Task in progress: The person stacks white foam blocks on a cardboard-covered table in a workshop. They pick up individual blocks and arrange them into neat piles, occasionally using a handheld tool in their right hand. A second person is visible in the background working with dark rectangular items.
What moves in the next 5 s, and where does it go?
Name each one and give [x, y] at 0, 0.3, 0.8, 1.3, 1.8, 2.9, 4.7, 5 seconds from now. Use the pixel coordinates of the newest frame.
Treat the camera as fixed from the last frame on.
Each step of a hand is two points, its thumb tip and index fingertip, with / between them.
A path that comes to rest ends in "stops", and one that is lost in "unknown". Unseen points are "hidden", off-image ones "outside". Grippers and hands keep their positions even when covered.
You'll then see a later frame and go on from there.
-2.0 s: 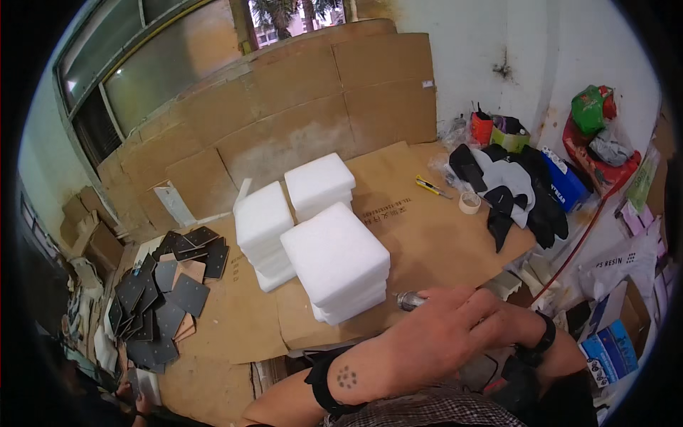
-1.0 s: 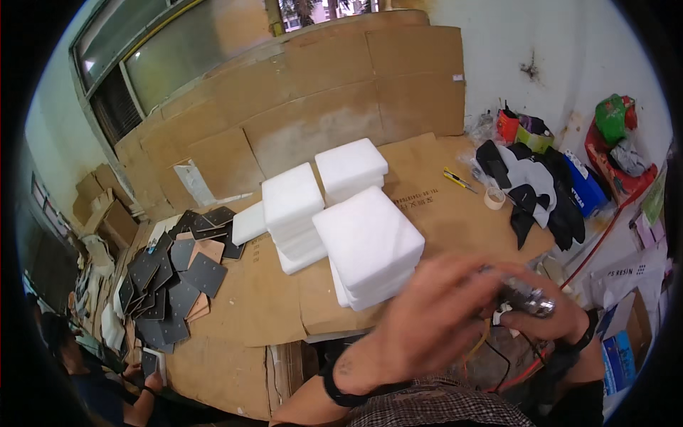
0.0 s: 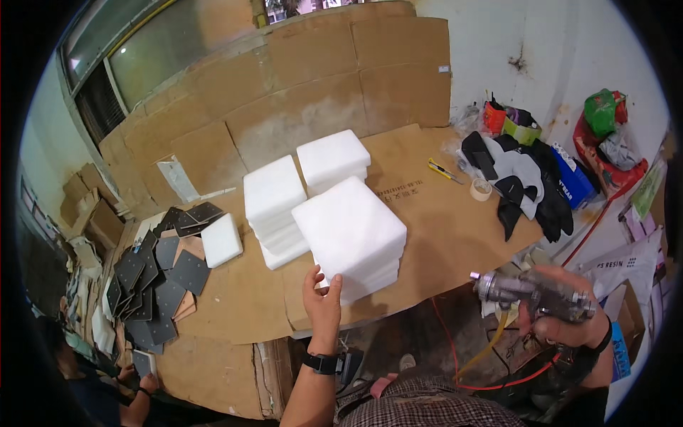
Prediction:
metal spray gun: [534, 296] [564, 284] [566, 290] [506, 291] [506, 301] [555, 302] [437, 206] [431, 208]
white foam block: [349, 226] [354, 225] [357, 223] [250, 274] [217, 355] [213, 350] stops
white foam block: hidden hidden hidden [353, 236] [353, 236] [361, 229] [212, 357] [215, 350]
left hand: [337, 277]/[319, 268] [344, 276]/[326, 264] [337, 263]/[329, 263] [248, 327]/[248, 330] [226, 358]/[222, 364] [357, 278]/[336, 269] [216, 392]/[217, 391] [214, 386]/[209, 391]
right hand: [540, 330]/[528, 272] [566, 320]/[558, 263] [571, 324]/[562, 266] [514, 313]/[501, 273] [515, 330]/[509, 276] [561, 332]/[548, 285] [438, 219]/[439, 208] [429, 224]/[436, 201]

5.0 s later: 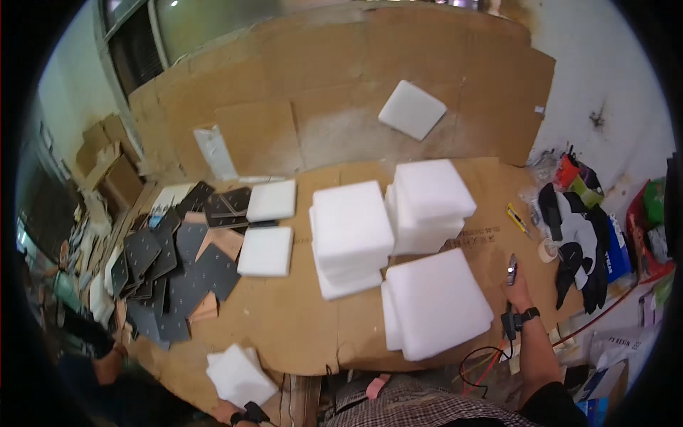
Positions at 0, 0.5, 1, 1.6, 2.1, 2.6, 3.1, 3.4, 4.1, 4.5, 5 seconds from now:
metal spray gun: [512, 270] [475, 315] stops
white foam block: [412, 110] [412, 110] [405, 164] [415, 160] [409, 169] [394, 174] [468, 136] [458, 302] [393, 308] stops
white foam block: [266, 251] [266, 251] [266, 251] [266, 251] [266, 251] [266, 251] [266, 251] [266, 251] [275, 259] [279, 257] [274, 212]
left hand: [228, 400]/[220, 403] [224, 411]/[220, 418] outside [276, 372]/[256, 370] [442, 246]/[438, 215] [419, 244]/[425, 217] [409, 236]/[413, 224] [307, 252]/[303, 245] [252, 275]/[248, 284] [259, 276]/[257, 281] [246, 235]/[251, 235]
right hand: [502, 282]/[514, 259] [453, 153]/[461, 139] [414, 171]/[422, 167] [427, 163]/[427, 168] [428, 165]/[429, 172] [413, 187]/[418, 188] [509, 142]/[502, 139] [505, 269]/[502, 259] [274, 202]/[270, 188] [298, 225]/[298, 214] [303, 186]/[296, 169]

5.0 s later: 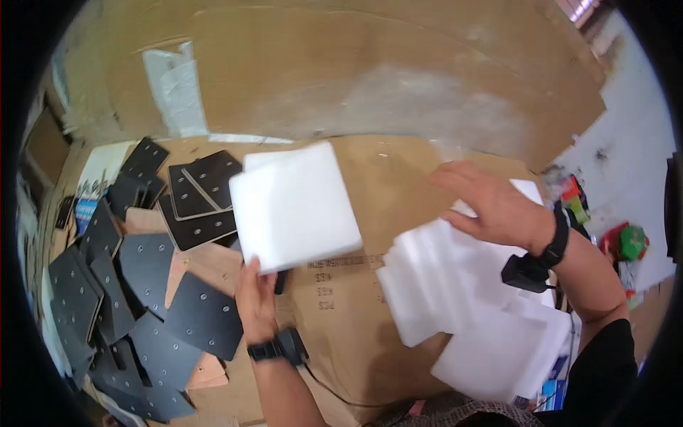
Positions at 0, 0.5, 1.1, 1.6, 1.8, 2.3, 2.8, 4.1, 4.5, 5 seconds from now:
metal spray gun: [495, 319] [495, 319] [495, 319] [495, 319] [495, 319] [495, 319] [495, 319] [495, 319] [495, 319] [494, 303]
white foam block: [491, 358] [480, 360] [524, 344] [543, 301] [556, 327] [576, 328] [576, 328] [549, 288] [551, 293] [543, 309]
white foam block: [296, 211] [266, 175] [352, 367] [359, 339] [355, 341] [363, 330] [359, 332] [390, 344] stops
white foam block: [272, 159] [281, 203] [384, 350] [392, 360] [394, 364] [401, 373] hidden outside stops
white foam block: [500, 332] [500, 332] [500, 332] [500, 332] [500, 332] [486, 353] [539, 363] [468, 380] stops
left hand: [252, 260]/[255, 252] [242, 197]/[246, 199] [337, 410]/[337, 394] [359, 396]/[320, 396] [360, 395]/[320, 389] [364, 384]/[352, 378] [370, 387]/[365, 383] [456, 401]/[448, 401] [531, 316]/[530, 296] [522, 344]/[506, 340]
right hand: [451, 218]/[434, 179] [522, 347]/[531, 316] [554, 326]/[557, 308] [565, 283]/[558, 272] [568, 312]/[570, 304] [511, 374]/[521, 368] [555, 387]/[567, 381] [546, 305]/[549, 296] [562, 288]/[555, 283] [559, 294]/[543, 299]

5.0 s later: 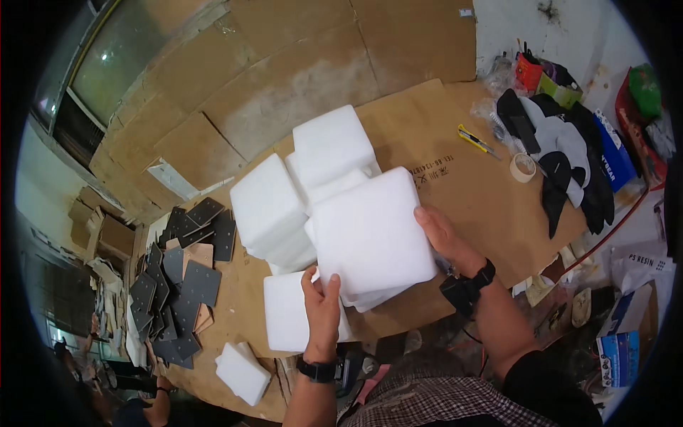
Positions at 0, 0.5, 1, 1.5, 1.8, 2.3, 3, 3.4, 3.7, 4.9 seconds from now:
metal spray gun: [445, 252] [436, 227] [502, 277] outside outside outside outside outside outside outside
white foam block: [290, 311] [290, 311] [290, 311] [299, 314] [271, 346] [271, 346] [271, 346] [271, 346] [271, 346] [287, 317]
left hand: [333, 278]/[324, 273] [329, 306]/[312, 298] [305, 358]/[297, 347] [318, 349]/[288, 327] outside outside outside [356, 421]/[363, 409] [341, 411]/[342, 400] [307, 329]/[286, 313]
right hand: [415, 210]/[408, 224] [428, 262]/[426, 236] [493, 294]/[499, 260] outside/[356, 410] outside/[324, 399] outside/[336, 407] outside outside outside outside

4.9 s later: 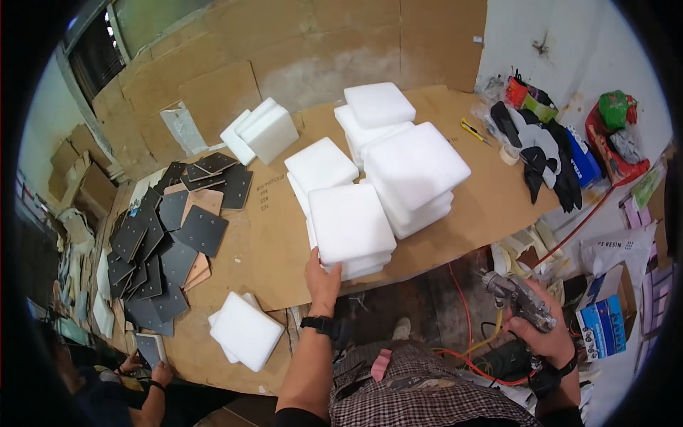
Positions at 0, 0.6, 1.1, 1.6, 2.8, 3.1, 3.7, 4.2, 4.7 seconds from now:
metal spray gun: [519, 300] [485, 299] [496, 309] [506, 329] [473, 293] [467, 302] [481, 328] [492, 318] [485, 305]
white foam block: [357, 265] [357, 265] [357, 265] [357, 265] [270, 261] [220, 330] stops
white foam block: [357, 273] [357, 273] [357, 273] [357, 273] [357, 273] [357, 273] [357, 273] [357, 273] [344, 241]
white foam block: [351, 222] [233, 310] [232, 324] [247, 321] stops
left hand: [340, 263]/[318, 248] [229, 348]/[229, 343] [225, 343]/[212, 343] [302, 298]/[298, 294] [257, 307]/[253, 306] [217, 367]/[222, 370] [224, 325]/[220, 322] [316, 298]/[315, 297] [325, 274]/[331, 277]
right hand: [510, 327]/[513, 290] [482, 324]/[479, 283] [488, 332]/[489, 296] [497, 352]/[495, 315] [471, 317]/[468, 279] [468, 325]/[463, 287] [480, 350]/[477, 314] [486, 343]/[486, 307] [481, 329]/[480, 290]

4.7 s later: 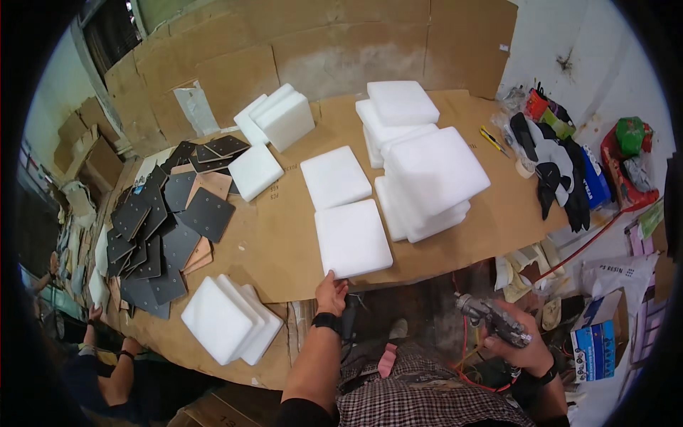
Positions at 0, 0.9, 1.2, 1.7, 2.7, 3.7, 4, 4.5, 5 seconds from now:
metal spray gun: [494, 319] [475, 252] [438, 224] [421, 199] [398, 187] [462, 242] [435, 257] [443, 244] [441, 233]
white foam block: [353, 238] [253, 260] [249, 272] stops
bunch of white foam blocks: [283, 116] [283, 116] [283, 116] [283, 116] [318, 129] [348, 177] [349, 180] [339, 163] [339, 163]
left hand: [330, 270]/[335, 273] [275, 264]/[275, 269] [282, 232]/[283, 236] [288, 177]/[267, 174] [314, 181]/[307, 145] [334, 231]/[316, 211] [332, 225]/[322, 214] [412, 295]/[418, 284] [433, 317]/[438, 307]
right hand: [488, 343]/[490, 304] [474, 275]/[468, 237] [434, 246]/[432, 211] [409, 217]/[419, 190] [388, 206]/[397, 178] [452, 262]/[459, 229] [427, 281]/[433, 246] [425, 267]/[440, 228] [425, 250]/[439, 222]

